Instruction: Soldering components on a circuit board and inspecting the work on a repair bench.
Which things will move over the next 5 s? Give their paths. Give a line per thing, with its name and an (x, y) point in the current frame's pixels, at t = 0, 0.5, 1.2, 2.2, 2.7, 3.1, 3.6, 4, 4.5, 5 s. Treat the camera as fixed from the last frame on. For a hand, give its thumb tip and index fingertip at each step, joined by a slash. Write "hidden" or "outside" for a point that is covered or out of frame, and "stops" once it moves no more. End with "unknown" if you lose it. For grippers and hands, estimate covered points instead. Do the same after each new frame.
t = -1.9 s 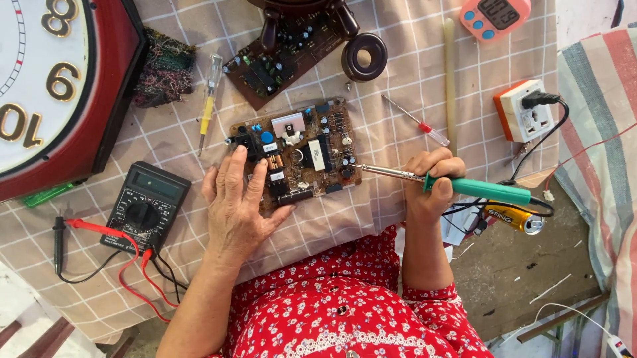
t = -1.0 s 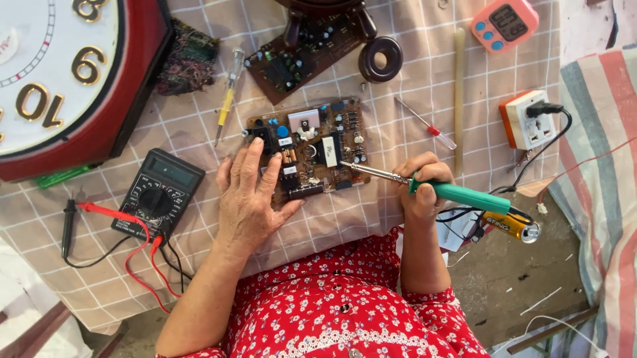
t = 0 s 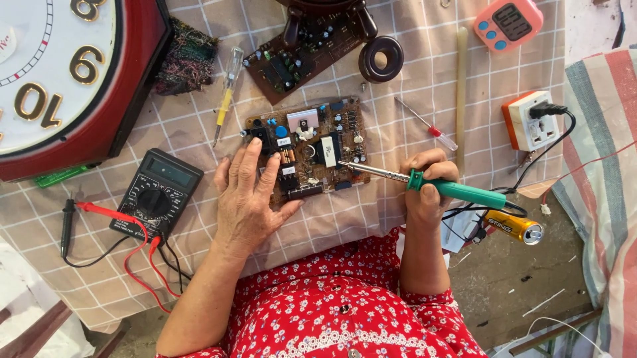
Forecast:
green-handled soldering iron: (428, 184) (425, 189) (416, 209) (432, 170) (423, 180) (455, 169) (447, 149) (447, 150) (449, 142) (462, 148)
right hand: (429, 185)/(430, 179) (423, 192)/(428, 186) (404, 211)/(413, 212) (429, 174)/(430, 168) (417, 184)/(422, 180) (459, 170)/(459, 168) (457, 146)/(453, 140) (455, 146)/(451, 142) (456, 143)/(453, 135) (470, 147)/(466, 141)

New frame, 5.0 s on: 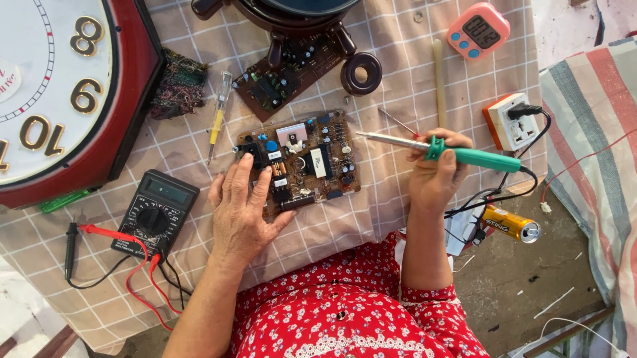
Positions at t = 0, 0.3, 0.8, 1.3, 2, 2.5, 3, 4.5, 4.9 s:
green-handled soldering iron: (444, 151) (433, 147) (439, 150) (427, 153) (439, 155) (431, 151) (431, 156) (436, 156) (448, 158)
right hand: (450, 150)/(447, 144) (443, 145)/(439, 141) (448, 150)/(446, 144) (430, 152)/(432, 147) (450, 153)/(446, 148) (439, 150)/(437, 145) (438, 156)/(439, 151) (444, 151)/(442, 151) (457, 155)/(454, 153)

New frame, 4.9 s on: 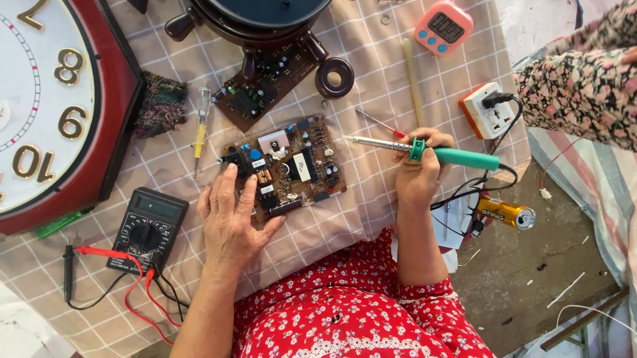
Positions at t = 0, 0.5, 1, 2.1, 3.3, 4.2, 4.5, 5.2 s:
green-handled soldering iron: (426, 151) (398, 146) (383, 134) (383, 134) (383, 134) (386, 140) (384, 138) (389, 121)
left hand: (285, 214)/(253, 179) (284, 214)/(253, 179) (286, 218)/(254, 181) (265, 220)/(239, 197) (277, 217)/(246, 183) (273, 216)/(245, 183) (281, 217)/(249, 183) (278, 214)/(248, 181)
right hand: (432, 147)/(430, 146) (408, 155)/(403, 140) (403, 172)/(383, 150) (331, 196)/(326, 173) (334, 152)/(324, 149) (386, 143)/(384, 128) (377, 162)/(371, 155) (421, 127)/(403, 125)

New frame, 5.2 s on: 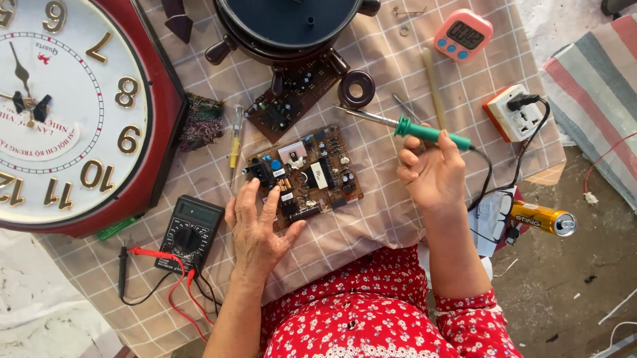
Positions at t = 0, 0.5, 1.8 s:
green-handled soldering iron: (410, 128) (433, 154) (412, 147)
right hand: (443, 133)/(425, 131) (484, 157)/(455, 151) (440, 159)/(424, 146)

